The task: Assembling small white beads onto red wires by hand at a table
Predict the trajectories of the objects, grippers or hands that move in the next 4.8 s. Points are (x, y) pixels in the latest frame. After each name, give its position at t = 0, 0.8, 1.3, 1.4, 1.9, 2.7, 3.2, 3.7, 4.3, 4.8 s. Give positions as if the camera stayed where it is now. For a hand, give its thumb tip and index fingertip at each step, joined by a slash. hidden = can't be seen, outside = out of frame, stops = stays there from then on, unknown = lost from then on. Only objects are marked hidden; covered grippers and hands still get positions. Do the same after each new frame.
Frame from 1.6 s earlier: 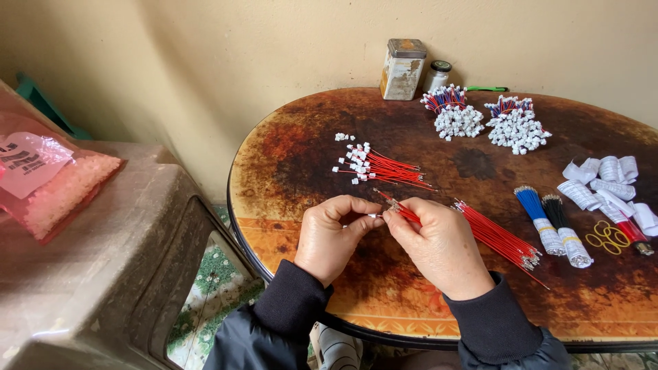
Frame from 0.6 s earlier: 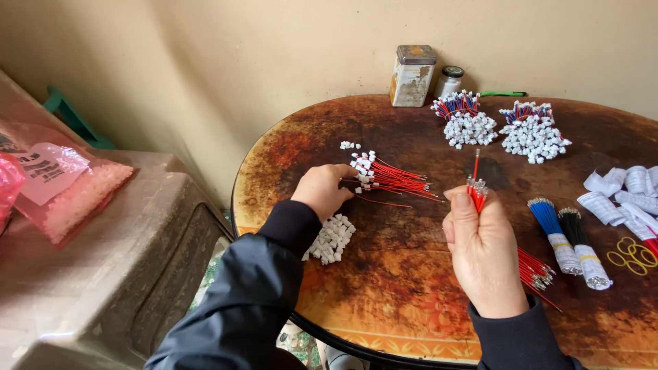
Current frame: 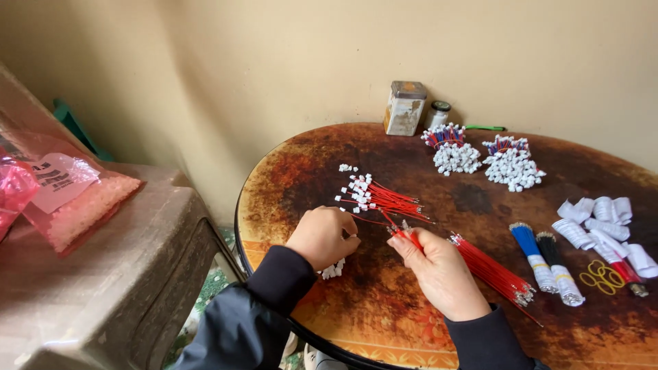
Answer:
handful of red wires: (410, 238) (402, 245) (487, 216) (454, 222) (411, 238) (418, 242) (418, 244) (412, 245) (399, 244) (456, 221)
small white connector bead: hidden (365, 219) (349, 212) (361, 220) (365, 226) (371, 235) (370, 233) (372, 235) (376, 236) (353, 187)
single red wire: hidden (380, 229) (387, 239) (396, 246) (385, 227) (384, 239) (383, 239) (382, 239) (381, 237) (382, 196)
left hand: (355, 240)/(351, 236) (368, 218)/(364, 237) (350, 212)/(350, 229) (363, 220)/(363, 234) (366, 233)/(378, 221) (374, 243)/(372, 230) (365, 240)/(367, 226) (367, 240)/(368, 227) (370, 242)/(373, 232) (350, 196)/(352, 188)
right hand: (397, 241)/(390, 247) (384, 245)/(384, 249) (474, 208)/(459, 211) (442, 213)/(428, 215) (393, 235)/(390, 240) (392, 241)/(395, 253) (392, 243)/(397, 256) (393, 245)/(405, 262) (383, 243)/(385, 245) (445, 214)/(446, 214)

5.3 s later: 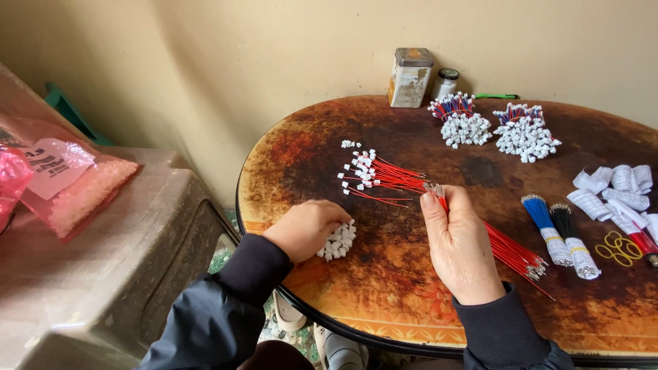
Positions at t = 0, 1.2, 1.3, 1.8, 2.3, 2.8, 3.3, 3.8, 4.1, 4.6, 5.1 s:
handful of red wires: (441, 200) (419, 217) (416, 218) (410, 218) (418, 216) (415, 220) (416, 220) (410, 220) stops
left hand: (340, 223)/(351, 220) (386, 214)/(389, 209) (388, 215)/(390, 216) (382, 213)/(386, 216) (373, 210)/(374, 200) (369, 210)/(368, 202) (368, 212)/(372, 201) (368, 215)/(372, 204) (373, 214)/(376, 204) (376, 215)/(379, 207) (377, 216)/(381, 210)
right hand: (431, 195)/(431, 199) (398, 218)/(397, 222) (395, 219)/(394, 223) (386, 223)/(385, 223) (398, 215)/(393, 223) (393, 219)/(395, 228) (393, 221)/(399, 233) (395, 222)/(397, 228) (397, 220)/(399, 223) (396, 220)/(394, 224) (394, 222)/(396, 233)

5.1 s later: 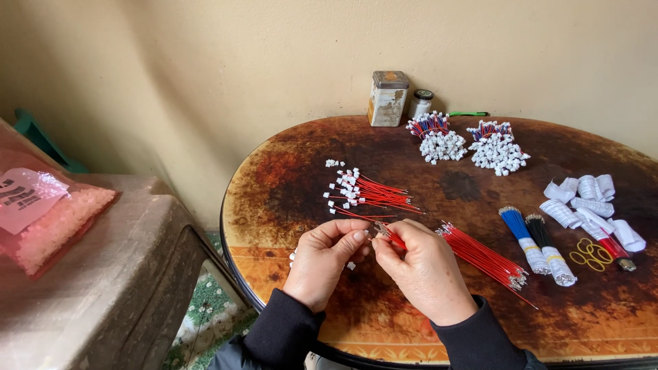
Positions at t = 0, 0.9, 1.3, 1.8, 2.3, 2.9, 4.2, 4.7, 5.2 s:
handful of red wires: (395, 239) (393, 238) (424, 219) (422, 220) (407, 235) (404, 239) (395, 242) (389, 243) (390, 238)
small white connector bead: (366, 233) (371, 235) (346, 211) (332, 210) (332, 210) (332, 210) (332, 210) (332, 210) hidden
single red wire: (372, 238) (374, 236) (376, 221) (366, 218) (366, 218) (366, 218) (366, 218) (366, 218) hidden
small white connector bead: hidden hidden hidden hidden hidden (362, 232) (362, 236) (362, 236) (352, 223)
left hand: (364, 235)/(368, 228) (368, 237)/(372, 231) (346, 207)/(348, 202) (359, 269)/(358, 251) (367, 230)/(366, 230) (356, 231)/(366, 225) (356, 231)/(362, 240) (356, 232)/(362, 238) (349, 221)/(354, 227)
right hand: (381, 240)/(384, 251) (380, 240)/(383, 243) (409, 211)/(401, 218) (413, 218)/(409, 226) (387, 236)/(381, 237) (381, 240)/(381, 246) (381, 241)/(383, 246) (372, 242)/(378, 250) (375, 234)/(368, 240)

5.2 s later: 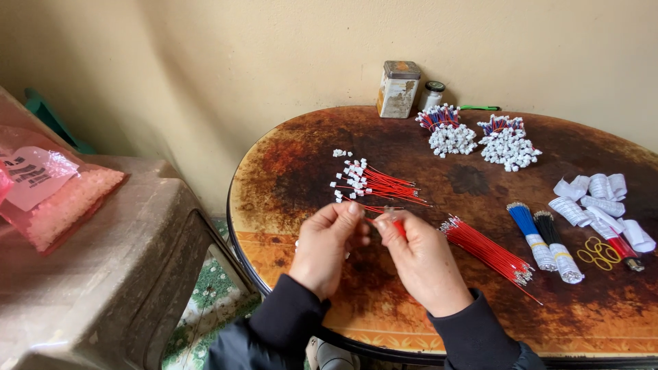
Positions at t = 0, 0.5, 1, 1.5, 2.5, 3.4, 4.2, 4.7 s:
handful of red wires: (398, 227) (432, 213) (409, 227) (410, 228) (409, 229) (405, 229) (399, 231) (450, 208)
small white connector bead: (360, 211) (340, 194) hidden hidden hidden hidden hidden hidden
small white connector bead: hidden hidden hidden hidden (364, 225) (366, 225) (371, 233) (356, 195)
left hand: (357, 209)/(362, 215) (343, 197)/(335, 181) (367, 228)/(363, 233) (378, 225)/(379, 233) (372, 231)/(370, 218) (369, 231)/(373, 218) (376, 236)/(380, 227) (347, 197)/(352, 187)
right hand: (383, 222)/(376, 229) (418, 211)/(416, 216) (391, 226)/(394, 237) (387, 232)/(393, 240) (387, 226)/(387, 235) (386, 229)/(385, 242) (382, 231)/(385, 240) (434, 200)/(422, 206)

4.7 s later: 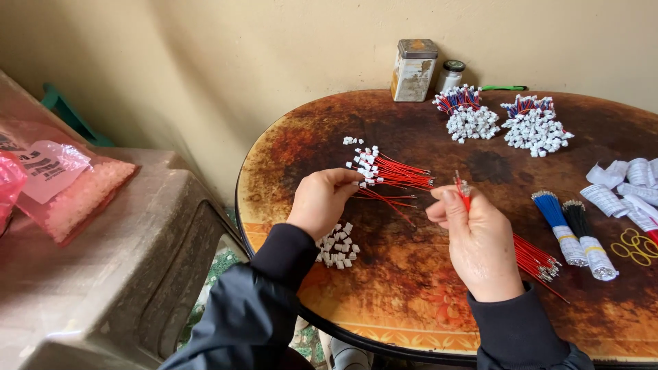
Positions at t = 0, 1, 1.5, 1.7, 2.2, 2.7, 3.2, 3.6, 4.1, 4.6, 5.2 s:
handful of red wires: (465, 198) (424, 223) (416, 225) (422, 221) (417, 225) (417, 226) (415, 228) (413, 229) (408, 230) (401, 229) (450, 207)
single red wire: (391, 205) (376, 205) (376, 205) (376, 205) hidden hidden hidden hidden hidden hidden hidden
small white connector bead: hidden (371, 219) (377, 220) (372, 219) (367, 217) (368, 220) (367, 223) (371, 226) (371, 224) (373, 223) (344, 175)
single red wire: hidden (386, 218) (384, 219) (383, 219) (379, 219) (378, 222) (377, 227) (380, 229) (378, 229) (377, 226) (387, 200)
left hand: (354, 187)/(359, 176) (377, 223)/(380, 214) (375, 219)/(378, 224) (371, 222)/(379, 214) (362, 220)/(377, 206) (360, 215)/(375, 215) (361, 215)/(371, 219) (365, 218)/(373, 224) (365, 216)/(376, 225) (370, 214)/(379, 227) (355, 177)/(352, 172)
right hand: (447, 190)/(434, 196) (397, 224)/(402, 234) (389, 227)/(398, 239) (393, 225)/(396, 234) (392, 223)/(397, 241) (389, 225)/(391, 238) (387, 231)/(397, 245) (390, 231)/(404, 249) (385, 229)/(396, 248) (380, 228)/(397, 248) (436, 193)/(433, 193)

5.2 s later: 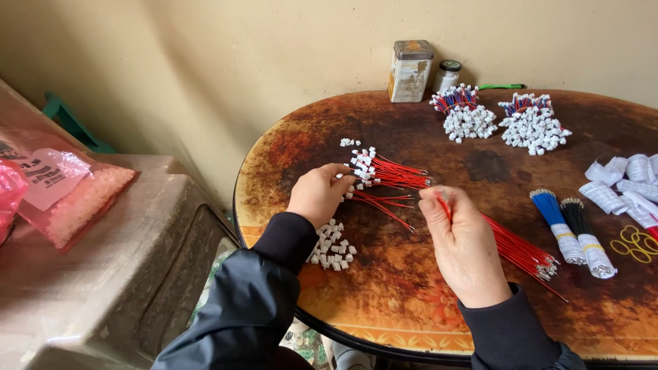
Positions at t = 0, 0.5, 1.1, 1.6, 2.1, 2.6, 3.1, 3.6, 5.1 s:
handful of red wires: (444, 207) (416, 209) (411, 213) (411, 220) (405, 226) (410, 222) (406, 222) (408, 224) (398, 236)
small white connector bead: hidden hidden hidden (359, 238) (365, 231) (371, 224) (362, 223) (364, 220) (367, 235)
left hand: (351, 178)/(348, 173) (362, 248)/(354, 248) (358, 259)/(348, 247) (369, 246)/(361, 238) (375, 226)/(380, 224) (369, 227)/(375, 218) (360, 227)/(365, 214) (360, 226)/(366, 207) (373, 239)/(375, 227)
right hand: (430, 194)/(427, 193) (406, 211)/(404, 218) (402, 216)/(401, 226) (395, 218)/(401, 235) (388, 229)/(393, 240) (390, 226)/(395, 237) (386, 222)/(381, 227) (383, 224)/(383, 234) (379, 234)/(385, 243)

